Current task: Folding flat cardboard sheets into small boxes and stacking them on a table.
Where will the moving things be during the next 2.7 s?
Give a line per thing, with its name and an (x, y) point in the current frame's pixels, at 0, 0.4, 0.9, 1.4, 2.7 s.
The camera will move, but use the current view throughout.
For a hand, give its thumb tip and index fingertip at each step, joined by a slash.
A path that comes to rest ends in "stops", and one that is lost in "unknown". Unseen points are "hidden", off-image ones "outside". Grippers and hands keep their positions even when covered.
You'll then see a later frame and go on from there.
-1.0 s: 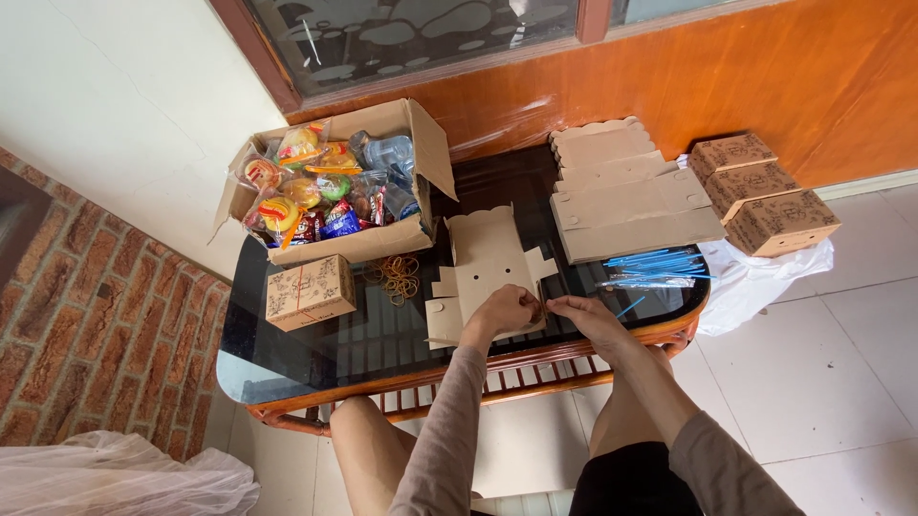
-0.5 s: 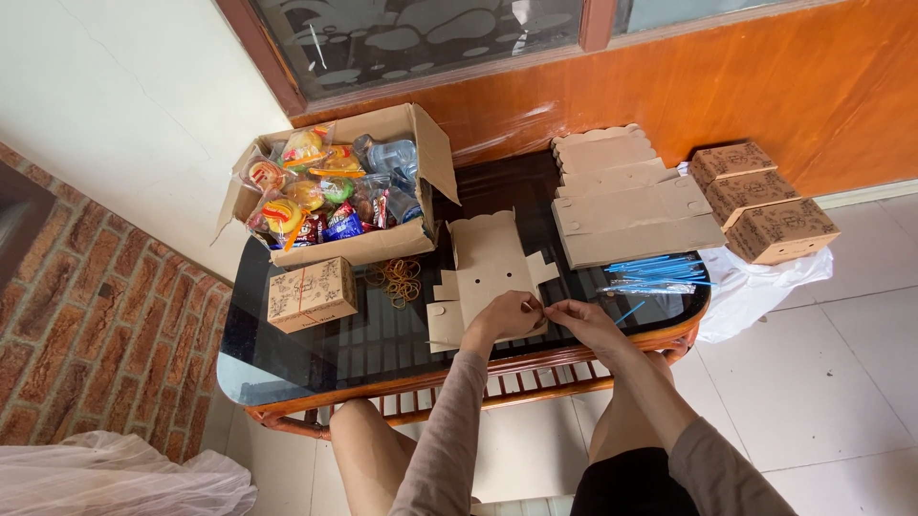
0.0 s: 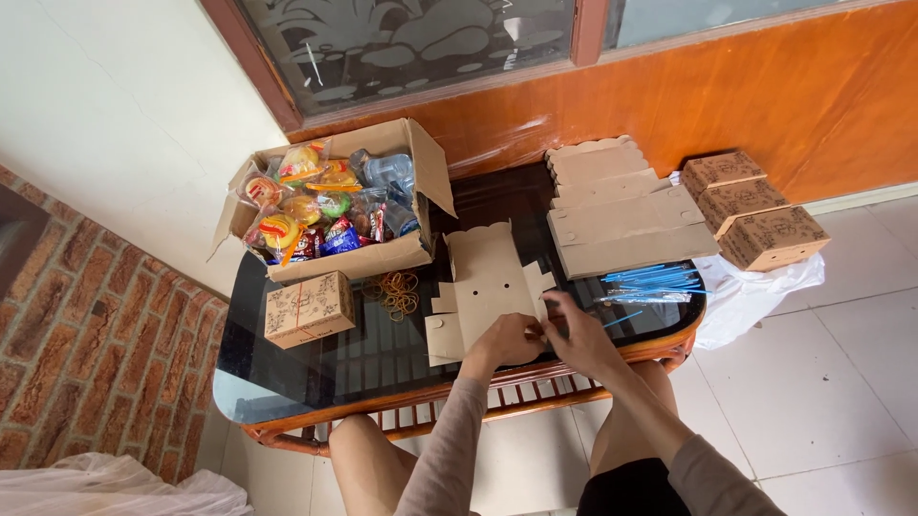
left hand: (545, 345)/(542, 339) (536, 341)/(533, 351) (476, 352)/(477, 353) (450, 356)/(453, 349) (454, 329)/(459, 338)
right hand: (546, 329)/(542, 299) (553, 350)/(553, 351) (547, 346)/(556, 342) (520, 351)/(521, 317) (478, 359)/(487, 355)

